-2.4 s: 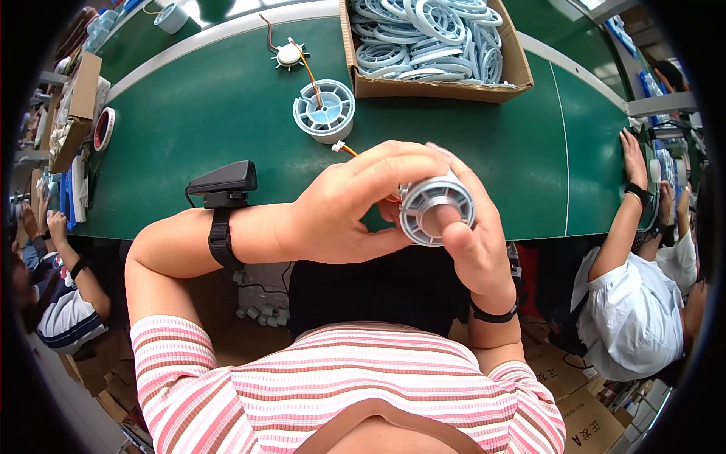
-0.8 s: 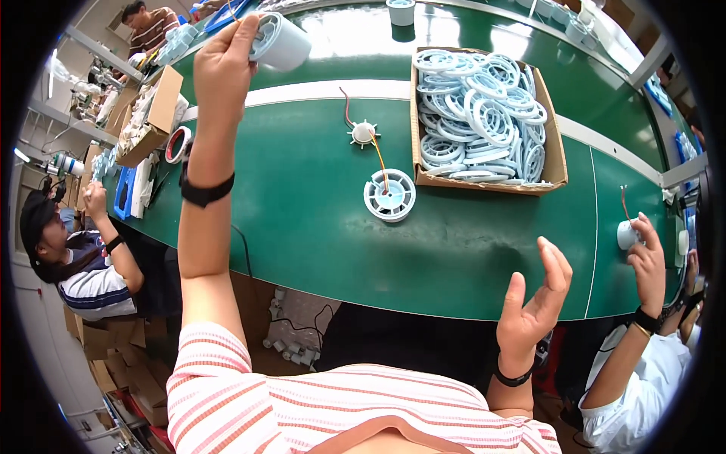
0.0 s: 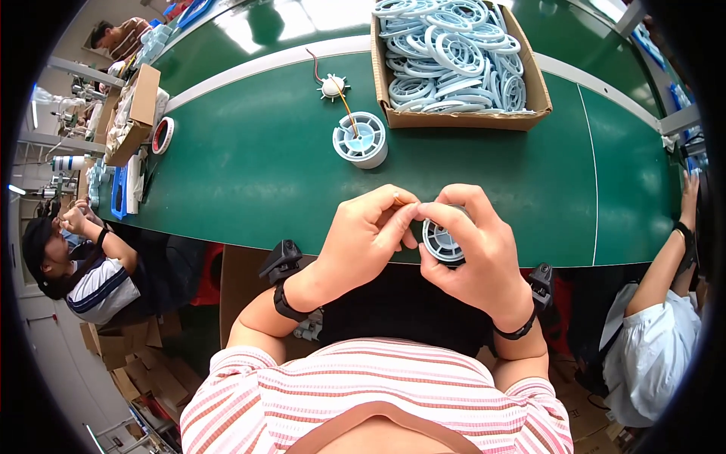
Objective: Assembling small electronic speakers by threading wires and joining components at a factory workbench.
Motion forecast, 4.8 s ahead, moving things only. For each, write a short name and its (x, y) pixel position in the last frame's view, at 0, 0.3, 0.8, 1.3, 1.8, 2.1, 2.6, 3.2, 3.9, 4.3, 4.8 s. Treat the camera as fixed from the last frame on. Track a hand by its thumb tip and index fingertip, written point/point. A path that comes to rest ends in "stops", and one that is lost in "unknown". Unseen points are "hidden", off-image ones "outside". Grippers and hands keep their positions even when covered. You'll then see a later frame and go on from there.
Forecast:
light blue speaker housing: (361, 140) (361, 140) (361, 140) (361, 140) (361, 140) (361, 140) (361, 140) (361, 140) (361, 140) (389, 177) (433, 202)
light blue speaker housing: (445, 239) (440, 238) (440, 236) (438, 217) (438, 217) (438, 217) (439, 213) (446, 216) (571, 156) (575, 138) (575, 138)
spoked metal disc with wire: (332, 86) (332, 86) (329, 84) (393, 177) (454, 212) (467, 211) (441, 213) (447, 215) (583, 155) (583, 133) hidden
left hand: (406, 206)/(414, 203) (365, 183)/(363, 188) (325, 96)/(334, 69) (377, 173)/(398, 126) (417, 224)/(442, 212) (419, 202)/(435, 198) (423, 212)/(417, 210) (424, 222)/(443, 195) (378, 136)/(387, 112) (380, 159)/(380, 148) (390, 194)/(378, 188)
right hand: (430, 243)/(427, 207) (421, 232)/(429, 218) (422, 229)/(430, 214) (413, 255)/(448, 170) (460, 250)/(470, 188) (464, 243)/(481, 204) (452, 243)/(452, 211) (474, 251)/(461, 218) (565, 176)/(585, 151) (420, 226)/(453, 157) (410, 215)/(421, 151)

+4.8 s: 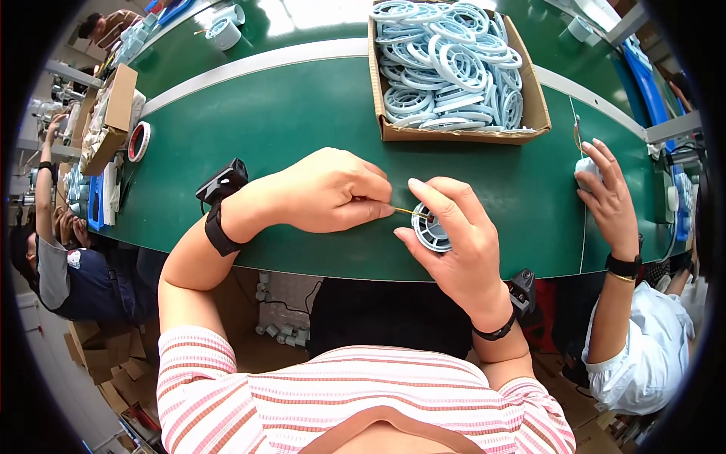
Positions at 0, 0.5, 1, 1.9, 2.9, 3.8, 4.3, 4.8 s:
light blue speaker housing: (433, 225) (444, 228) (427, 215) (434, 225) (428, 248) (420, 231) (428, 217) (420, 223)
spoked metal disc with wire: hidden hidden hidden hidden hidden hidden (272, 9) (348, 139)
white spoked disc with wire: hidden hidden hidden hidden hidden hidden (269, 10) (350, 140)
left hand: (387, 215)/(373, 207) (340, 114)/(326, 122) (271, 38)/(252, 34) outside outside outside outside (333, 85)/(340, 98)
right hand: (406, 236)/(424, 173) (423, 252)/(479, 182) (418, 246)/(467, 172) (433, 260)/(455, 203) (419, 279)/(449, 231) (407, 271)/(438, 219) (424, 254)/(450, 206) (419, 240)/(441, 197)

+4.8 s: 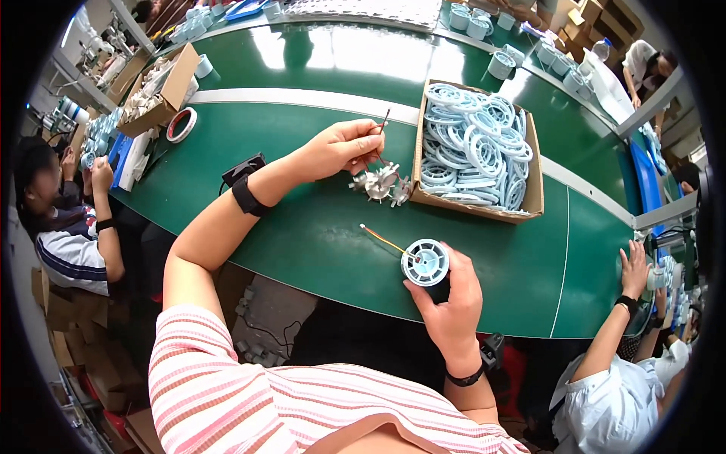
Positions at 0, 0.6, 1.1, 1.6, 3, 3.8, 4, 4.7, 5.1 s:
light blue speaker housing: (425, 262) (424, 262) (423, 261) (423, 261) (415, 265) (417, 272) (418, 274) (414, 289) (417, 274)
spoked metal disc with wire: (380, 184) (375, 139) (369, 95) (457, 263) (420, 268) (422, 276) (421, 278) (412, 300) (423, 275)
left hand: (381, 137)/(382, 148) (396, 180)/(406, 154) (358, 69)/(391, 95) (441, 293)/(457, 258) (389, 270)/(396, 263) (393, 291)/(420, 260) (403, 304)/(436, 261) (397, 299)/(441, 283) (405, 319)/(438, 268)
right hand: (415, 281)/(442, 248) (414, 281)/(441, 247) (435, 277)/(472, 239) (463, 280)/(466, 252) (429, 291)/(425, 269) (428, 306)/(426, 285) (428, 307)/(427, 285) (395, 313)/(428, 255) (401, 326)/(477, 253)

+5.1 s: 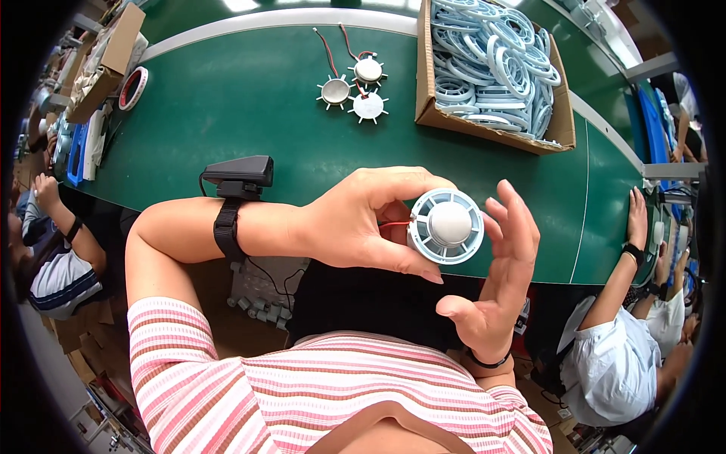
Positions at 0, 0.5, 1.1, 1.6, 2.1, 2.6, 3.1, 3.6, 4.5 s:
light blue speaker housing: (446, 226) (577, 199) (617, 196) (617, 196) hidden hidden hidden hidden hidden
light blue speaker housing: hidden outside outside (464, 198) (455, 224) (451, 235) (452, 227) stops
spoked metal disc with wire: (449, 224) (589, 201) (620, 195) hidden hidden hidden hidden hidden hidden
spoked metal disc with wire: (368, 69) (368, 69) (368, 69) (368, 69) (368, 69) (373, 68) (376, 51) (413, 61) (455, 203)
left hand: (426, 278)/(463, 210) (425, 202)/(448, 155) outside (386, 200)/(426, 189) (395, 214)/(405, 208) (363, 132)/(375, 121) (370, 52)/(377, 67) (376, 73)/(391, 78) (409, 196)/(428, 194)
right hand: (423, 288)/(515, 195) (558, 206)/(594, 183) (588, 220)/(614, 209) (445, 254)/(505, 190) (427, 225)/(438, 198) (425, 233)/(436, 230) (424, 246)/(446, 189) (454, 232)/(477, 193) (448, 235)/(462, 197)

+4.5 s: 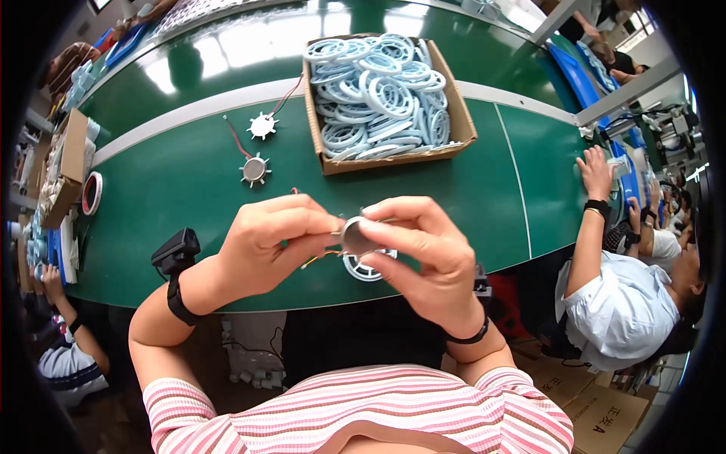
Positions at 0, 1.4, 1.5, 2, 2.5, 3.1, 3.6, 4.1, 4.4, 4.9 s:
light blue speaker housing: (366, 262) (379, 257) (378, 258) (381, 258) (374, 232) (515, 171) (515, 171) (515, 171) (515, 171) hidden
light blue speaker housing: hidden (120, 120) (120, 120) (120, 120) (120, 120) (158, 83) (159, 71) (372, 251) (376, 240) (375, 250)
spoked metal disc with wire: (361, 236) (388, 259) (388, 260) (391, 267) (388, 234) (531, 166) (531, 166) hidden hidden hidden
left hand: (327, 241)/(340, 235) (344, 264)/(345, 261) (343, 264)/(346, 260) (365, 275)/(390, 227) (352, 253)/(359, 198) (167, 79)/(153, 70) (170, 79)/(162, 65) (350, 268)/(363, 268) (345, 269)/(350, 271) (332, 245)/(331, 239)
right hand: (367, 264)/(360, 230) (391, 280)/(388, 258) (391, 280)/(388, 257) (379, 279)/(375, 264) (380, 260)/(363, 217) (524, 179)/(540, 152) (458, 244)/(466, 219) (365, 280)/(357, 213) (363, 262)/(371, 205) (362, 260)/(362, 253)

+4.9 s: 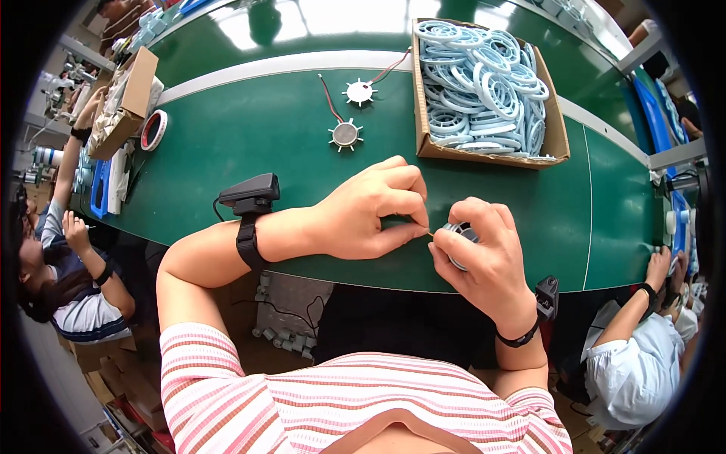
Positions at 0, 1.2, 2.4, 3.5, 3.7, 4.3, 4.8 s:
light blue speaker housing: (458, 243) (475, 249) (465, 244) (456, 240) (460, 239) (462, 239) (455, 228)
spoked metal disc with wire: (345, 134) (504, 236) (471, 245) (460, 239) (465, 240) (464, 239) (458, 227)
light blue spoked cover ring: hidden hidden hidden hidden hidden (518, 212) (504, 227)
left hand: (414, 228)/(415, 222) (458, 250)/(488, 216) (430, 250)/(426, 248) (430, 273)/(460, 218) (445, 270)/(468, 233) (441, 268)/(480, 232) (443, 248)/(470, 189)
right hand: (439, 250)/(443, 243) (499, 249)/(517, 226) (473, 267)/(477, 242) (485, 266)/(487, 232) (542, 156)/(544, 135) (526, 243)/(528, 223) (499, 245)/(522, 197)

